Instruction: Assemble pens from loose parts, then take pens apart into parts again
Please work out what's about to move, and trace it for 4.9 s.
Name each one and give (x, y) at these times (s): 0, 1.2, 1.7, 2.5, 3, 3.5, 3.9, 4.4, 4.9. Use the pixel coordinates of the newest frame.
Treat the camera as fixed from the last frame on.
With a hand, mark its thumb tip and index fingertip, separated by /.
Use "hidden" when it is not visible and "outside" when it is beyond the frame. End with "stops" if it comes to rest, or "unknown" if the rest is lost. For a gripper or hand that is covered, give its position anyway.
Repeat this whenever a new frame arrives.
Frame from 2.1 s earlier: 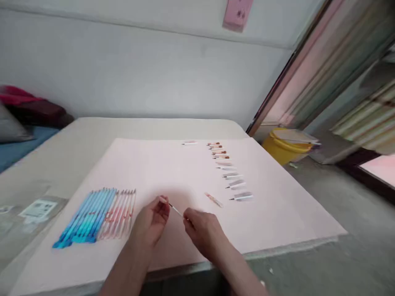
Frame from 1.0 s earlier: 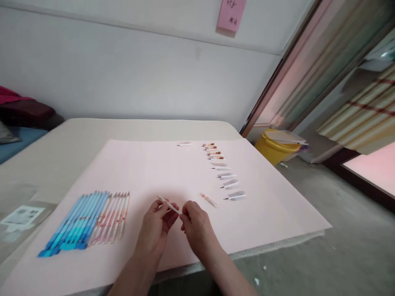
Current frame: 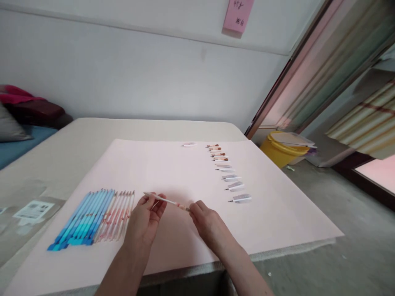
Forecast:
pink patterned pen barrel: (183, 207) (178, 208) (176, 208) (175, 209) (174, 208) (175, 207) (176, 208) (178, 214) (154, 217)
pale pink pen tip section: (151, 195) (157, 192) (155, 194) (159, 193) (159, 193) (160, 191) (161, 191) (163, 190) (150, 195)
left hand: (155, 196)/(153, 196) (163, 193)/(162, 193) (164, 193)/(162, 196) (161, 192)/(160, 188) (162, 192)/(157, 185) (162, 191)/(155, 183) (164, 192)/(155, 182) (164, 192)/(155, 180) (185, 211)/(187, 198)
right hand: (195, 213)/(192, 215) (187, 211)/(184, 208) (184, 215)/(180, 216) (181, 213)/(180, 223) (180, 212)/(180, 223) (181, 212)/(181, 222) (181, 212)/(182, 224) (182, 216)/(178, 223) unknown

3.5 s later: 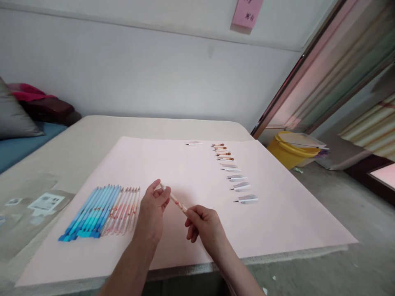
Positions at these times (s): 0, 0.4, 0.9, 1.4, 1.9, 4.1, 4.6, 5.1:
pink patterned pen barrel: (180, 205) (180, 205) (182, 212) (161, 214) (139, 216) stops
pale pink pen tip section: (165, 188) (166, 188) (167, 188) (155, 192) (141, 196) stops
pink patterned pen barrel: (195, 142) (195, 142) (195, 142) (195, 142) (195, 142) hidden (192, 192) (200, 207)
white pen refill: (193, 145) (193, 145) (193, 145) (193, 145) (193, 145) (188, 146) (190, 189) (194, 201)
left hand: (168, 188)/(160, 180) (170, 189)/(161, 179) (170, 189)/(161, 177) (191, 209)/(193, 196) (189, 225)/(199, 213) (187, 206)/(194, 206) (182, 220)/(187, 220) (182, 219)/(183, 221)

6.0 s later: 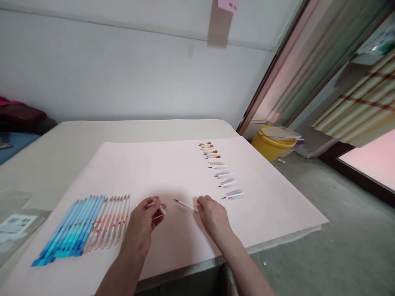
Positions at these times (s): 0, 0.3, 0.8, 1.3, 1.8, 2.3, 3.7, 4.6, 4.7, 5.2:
pale pink pen tip section: (160, 208) (163, 206) (168, 203) (175, 203) (168, 204) (162, 200) (159, 195) (132, 192) (132, 193) (136, 192)
white pen refill: (186, 205) (184, 204) (183, 206) (193, 191) (196, 179) (189, 187) (172, 204) (148, 196) (148, 196) (153, 197)
left hand: (162, 200)/(160, 200) (158, 201)/(155, 193) (171, 203)/(172, 203) (177, 206)/(176, 202) (174, 201)/(175, 201) (164, 199)/(163, 197) (165, 197)/(166, 197) (140, 193)/(137, 194) (141, 193)/(138, 193) (147, 192)/(143, 193)
right hand: (198, 206)/(195, 206) (195, 210)/(191, 208) (196, 211)/(190, 209) (185, 208)/(184, 207) (201, 194)/(202, 184) (202, 194)/(200, 194) (183, 209)/(181, 214) (179, 215)/(172, 212) (180, 212)/(174, 209) (181, 210)/(171, 207)

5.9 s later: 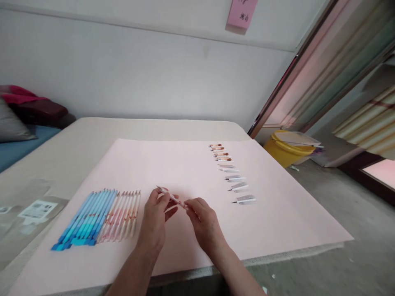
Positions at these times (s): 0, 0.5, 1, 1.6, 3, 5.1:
pink patterned pen barrel: (180, 203) (183, 202) (182, 202) (177, 207) (175, 207) (137, 222)
pale pink pen tip section: (163, 190) (164, 190) (163, 189) (160, 192) (159, 191) (142, 200)
left hand: (169, 192)/(169, 193) (169, 192)/(169, 192) (169, 190)/(170, 190) (165, 190)/(163, 189) (162, 188)/(156, 182) (187, 231)/(196, 228)
right hand: (191, 209)/(183, 207) (191, 206)/(188, 209) (192, 209)/(186, 212) (186, 213)/(182, 219) (185, 212)/(180, 213) (144, 235)/(138, 230)

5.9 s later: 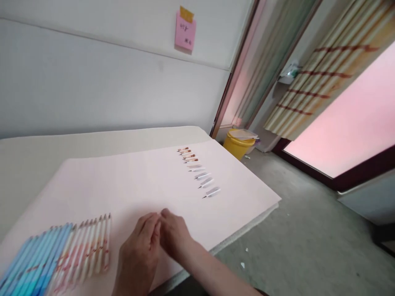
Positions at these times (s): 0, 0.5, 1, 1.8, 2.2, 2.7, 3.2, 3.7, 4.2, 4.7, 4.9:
gray-white pen barrel: (213, 191) (212, 193) (210, 195) (172, 215) (173, 216) (176, 214) (175, 209) (179, 205) stops
gray-white pen tip section: hidden hidden hidden (166, 214) (169, 219) (172, 221) (172, 221) (170, 222) (155, 226) (139, 217) (135, 217)
white pen refill: (210, 195) (209, 197) (208, 199) (169, 216) (169, 218) (171, 219) (171, 219) (171, 219) (167, 218) (163, 227) (161, 223)
left hand: (159, 227)/(163, 215) (161, 222)/(163, 213) (156, 221)/(159, 216) (169, 222)/(169, 216) (158, 224)/(154, 219) (158, 223)/(155, 219) (156, 222)/(154, 218) (157, 223)/(155, 218) (160, 222)/(158, 218) (136, 215)/(134, 215) (131, 216)/(129, 214)

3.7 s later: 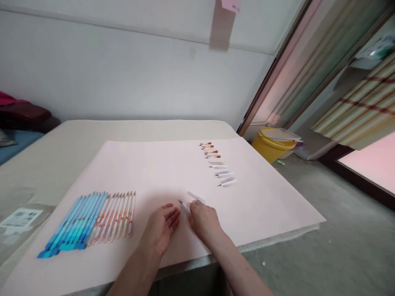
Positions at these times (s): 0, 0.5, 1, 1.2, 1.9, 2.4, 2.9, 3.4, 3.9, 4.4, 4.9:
gray-white pen barrel: (197, 197) (197, 197) (197, 197) (197, 197) (197, 197) (197, 197) (197, 197) (194, 197) (188, 201) (183, 204) (178, 204)
gray-white pen tip section: (186, 211) (172, 210) (159, 199) (155, 198) (156, 197) (169, 197) (166, 196) (162, 198) (148, 192) (146, 191) (154, 193)
white pen refill: (186, 207) (184, 206) (180, 214) (178, 210) (170, 208) (177, 206) (177, 207) (174, 206) (162, 197) (163, 197) hidden
left hand: (174, 208)/(172, 204) (177, 208)/(175, 204) (157, 197)/(155, 196) (152, 196)/(151, 195) (152, 194)/(151, 192) (172, 196)/(173, 195) (174, 200)/(172, 198) (169, 200)/(167, 200) (157, 193)/(155, 194) (155, 192)/(154, 192) (163, 193)/(161, 194)
right hand: (193, 213)/(192, 211) (185, 212)/(186, 213) (189, 219)/(190, 216) (190, 218)/(188, 220) (183, 215)/(183, 220) (183, 210)/(183, 217) (183, 210)/(184, 213) (194, 197)/(195, 201) (194, 204)/(192, 202) (192, 209)/(189, 208) (188, 210)/(186, 210)

